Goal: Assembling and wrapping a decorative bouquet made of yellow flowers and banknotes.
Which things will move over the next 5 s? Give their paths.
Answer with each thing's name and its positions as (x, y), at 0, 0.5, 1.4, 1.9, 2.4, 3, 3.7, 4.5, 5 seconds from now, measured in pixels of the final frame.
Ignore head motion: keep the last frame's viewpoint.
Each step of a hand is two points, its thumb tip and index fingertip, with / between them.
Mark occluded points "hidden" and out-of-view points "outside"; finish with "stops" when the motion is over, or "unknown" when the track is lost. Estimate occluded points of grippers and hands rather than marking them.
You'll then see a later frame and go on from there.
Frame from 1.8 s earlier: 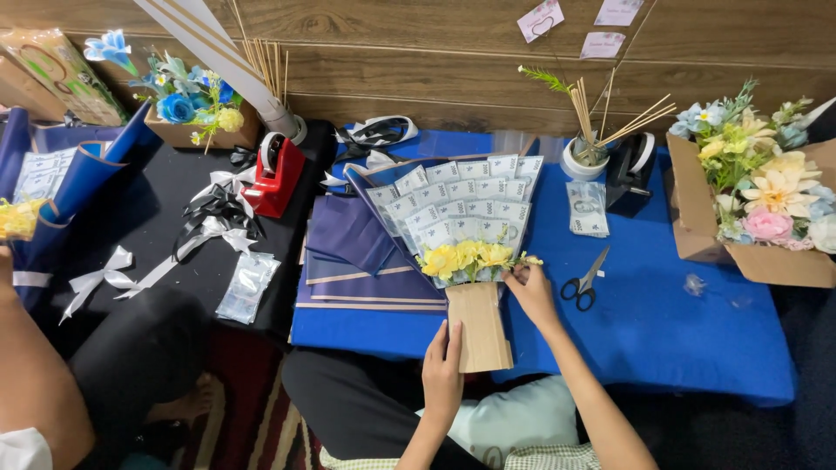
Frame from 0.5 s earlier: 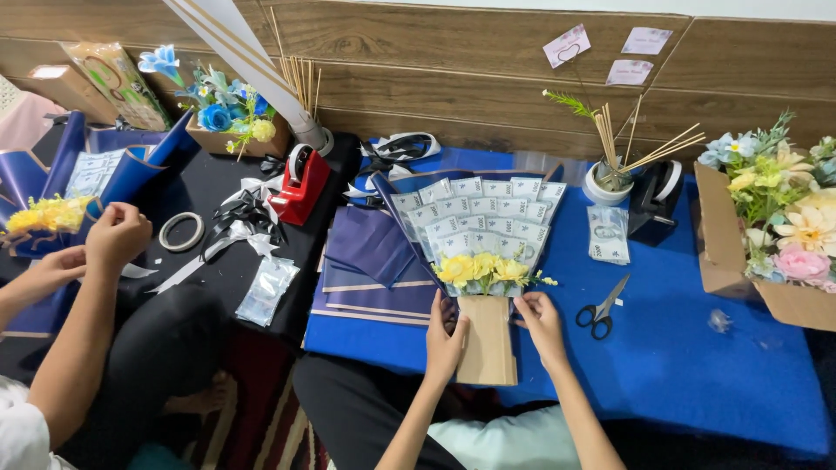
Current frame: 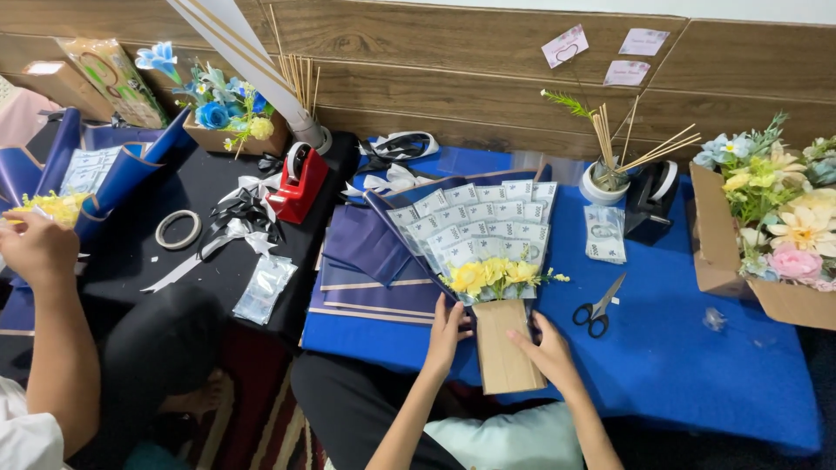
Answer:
banknote bouquet with yellow flowers: (490, 266) (490, 265) (508, 235) stops
small navy wrapping sheet: hidden hidden hidden hidden hidden (322, 263) (320, 261) (321, 239) (320, 232)
left hand: (458, 303)/(441, 292) (459, 286)/(436, 275) (408, 298)/(412, 281) (405, 311)/(407, 294) (318, 300)/(300, 290) (327, 276)/(314, 258) (307, 270)/(310, 264) (322, 255)/(330, 250) (324, 261)/(321, 272)
right hand: (510, 331)/(534, 311) (505, 330)/(531, 308) (504, 285)/(536, 277) (502, 288)/(529, 280) (536, 298)/(538, 290) (568, 316)/(563, 306) (570, 326)/(565, 316) (563, 329)/(555, 320) (531, 320)/(524, 309)

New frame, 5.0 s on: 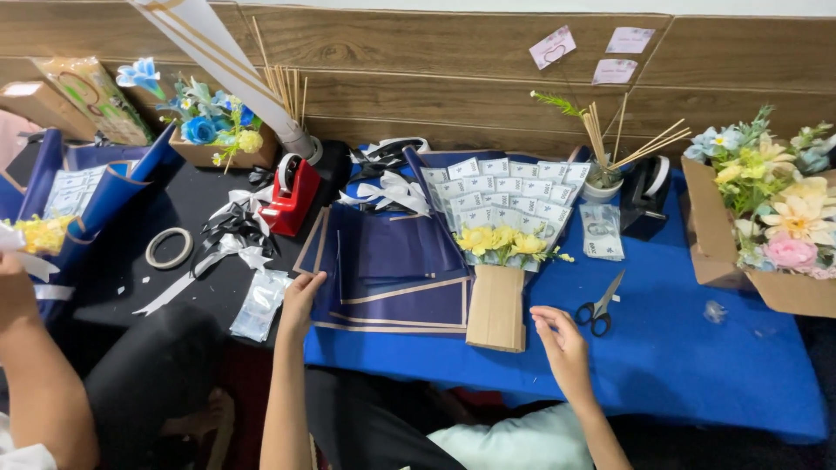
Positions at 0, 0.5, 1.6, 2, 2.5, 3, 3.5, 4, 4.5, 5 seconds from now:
small navy wrapping sheet: (317, 243) (324, 258) (278, 275) (277, 274) (271, 291) (254, 304) (319, 281) (326, 280) (305, 286) (305, 286)
stack of navy wrapping sheets: (395, 269) (392, 264) (390, 272) (388, 274) (393, 271) (397, 263) (410, 257) (401, 259) (391, 272) (387, 262)
left hand: (323, 273)/(321, 284) (330, 270)/(322, 260) (276, 286)/(286, 283) (275, 291)/(291, 296) (267, 304)/(276, 300) (251, 321)/(264, 311) (316, 291)/(323, 289) (329, 296)/(347, 313) (350, 311)/(349, 314) (380, 297)/(368, 293)
right hand: (538, 321)/(529, 311) (389, 332)/(386, 288) (380, 333)/(382, 290) (367, 333)/(371, 289) (358, 329)/(347, 303) (374, 283)/(375, 274) (397, 264)/(401, 248) (375, 287)/(381, 274) (413, 295)/(405, 287) (460, 329)/(464, 318)

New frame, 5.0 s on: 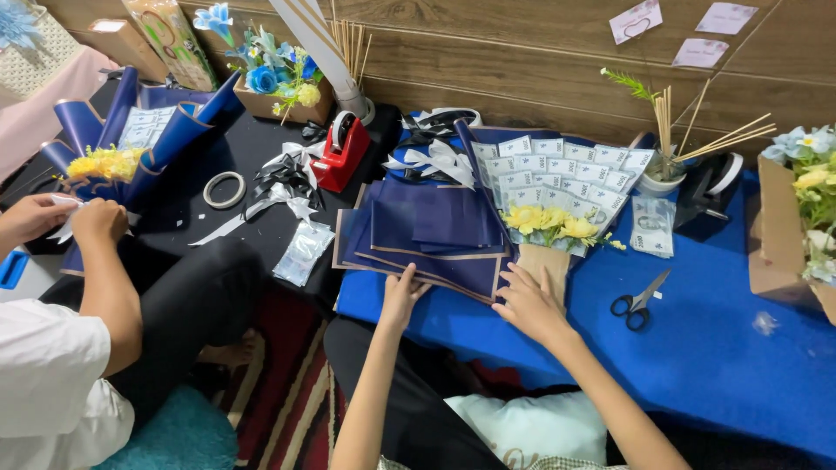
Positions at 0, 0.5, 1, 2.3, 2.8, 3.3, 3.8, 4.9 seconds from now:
large navy wrapping sheet: (438, 277) (452, 286) (452, 293) (584, 302) (615, 335) (570, 313) (551, 304) (681, 345)
stack of navy wrapping sheets: (428, 230) (428, 230) (428, 233) (429, 249) stops
left hand: (421, 261)/(408, 258) (435, 276)/(420, 275) (432, 276)/(427, 300) (581, 373)/(547, 374) (545, 340)/(537, 316) (513, 368)/(499, 333) (501, 363)/(482, 327) (655, 440)/(627, 380)
right hand: (494, 305)/(499, 296) (509, 314)/(511, 296) (497, 289)/(497, 278) (650, 345)/(644, 338) (689, 342)/(696, 324) (638, 317)/(642, 301) (627, 325)/(637, 304) (643, 361)/(648, 333)

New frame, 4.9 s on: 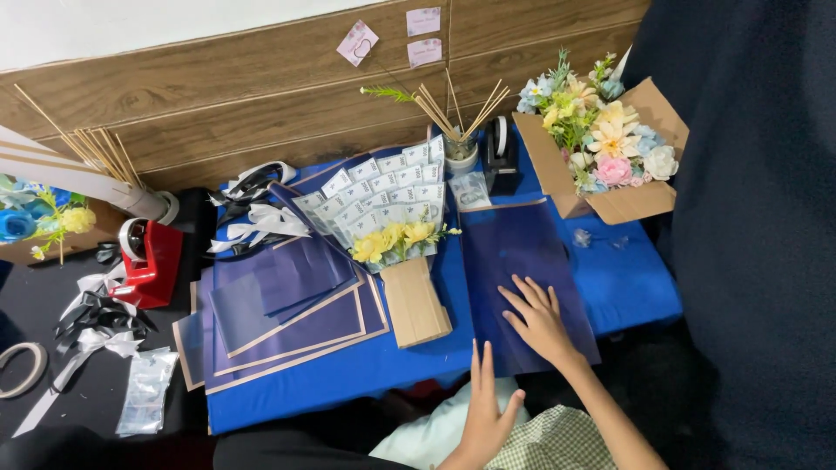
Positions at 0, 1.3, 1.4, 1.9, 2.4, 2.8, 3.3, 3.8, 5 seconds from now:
left hand: (522, 384)/(489, 342) (523, 306)/(515, 284) (521, 301)/(511, 280) (519, 310)/(509, 280) (524, 314)/(510, 280) (525, 316)/(511, 281) stops
right hand: (506, 313)/(499, 287) (528, 311)/(519, 296) (527, 310)/(518, 295) (528, 310)/(519, 295) (543, 300)/(529, 288) (540, 283)/(529, 277) (513, 166)/(509, 163) (506, 157)/(501, 163) (546, 279)/(537, 277)

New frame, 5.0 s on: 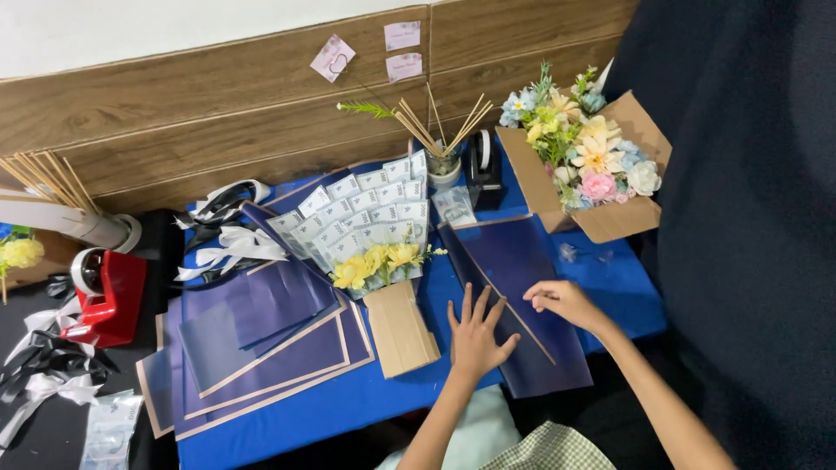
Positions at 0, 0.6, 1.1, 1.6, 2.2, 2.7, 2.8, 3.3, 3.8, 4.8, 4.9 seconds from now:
right hand: (533, 300)/(524, 299) (526, 313)/(506, 269) (522, 310)/(508, 264) (519, 311)/(506, 264) (520, 310)/(507, 263) (532, 307)/(517, 260) (532, 307)/(516, 260) (529, 310)/(512, 264) (524, 309)/(503, 262) (530, 319)/(520, 265) (530, 319)/(523, 265)

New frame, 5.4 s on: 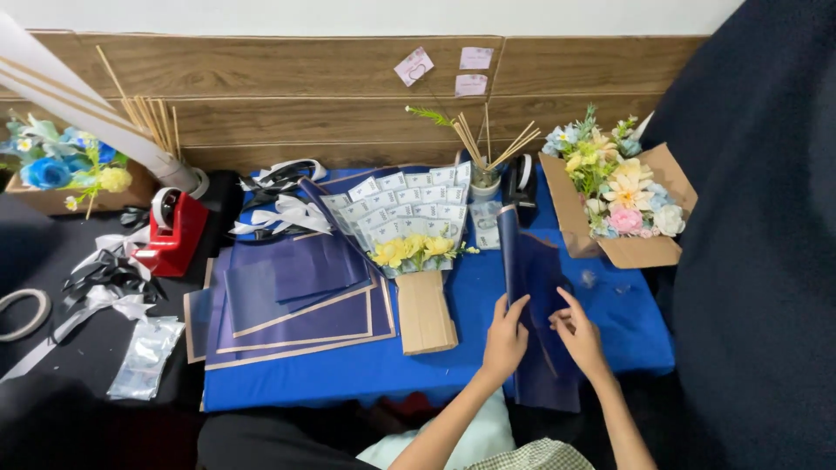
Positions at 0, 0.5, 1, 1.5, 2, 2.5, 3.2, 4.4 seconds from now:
banknote bouquet with yellow flowers: (411, 243) (411, 243) (406, 251) (411, 265) (440, 230) (405, 267) (390, 266) (387, 271)
large navy wrapping sheet: (538, 311) (367, 314) (330, 364) (338, 367) (358, 309) (343, 290) (334, 296) (320, 276)
left hand: (516, 327)/(528, 294) (354, 351)/(327, 323) (324, 389)/(291, 367) (330, 387)/(293, 366) (367, 331)/(337, 298) (376, 317)/(350, 293) (377, 335)/(355, 299) (359, 310)/(340, 284)
right hand: (557, 318)/(558, 288) (461, 302)/(460, 299) (425, 308)/(448, 310) (443, 332)/(458, 319) (463, 321)/(480, 300) (423, 332)/(451, 320) (413, 319)/(439, 313) (411, 325)/(440, 316)

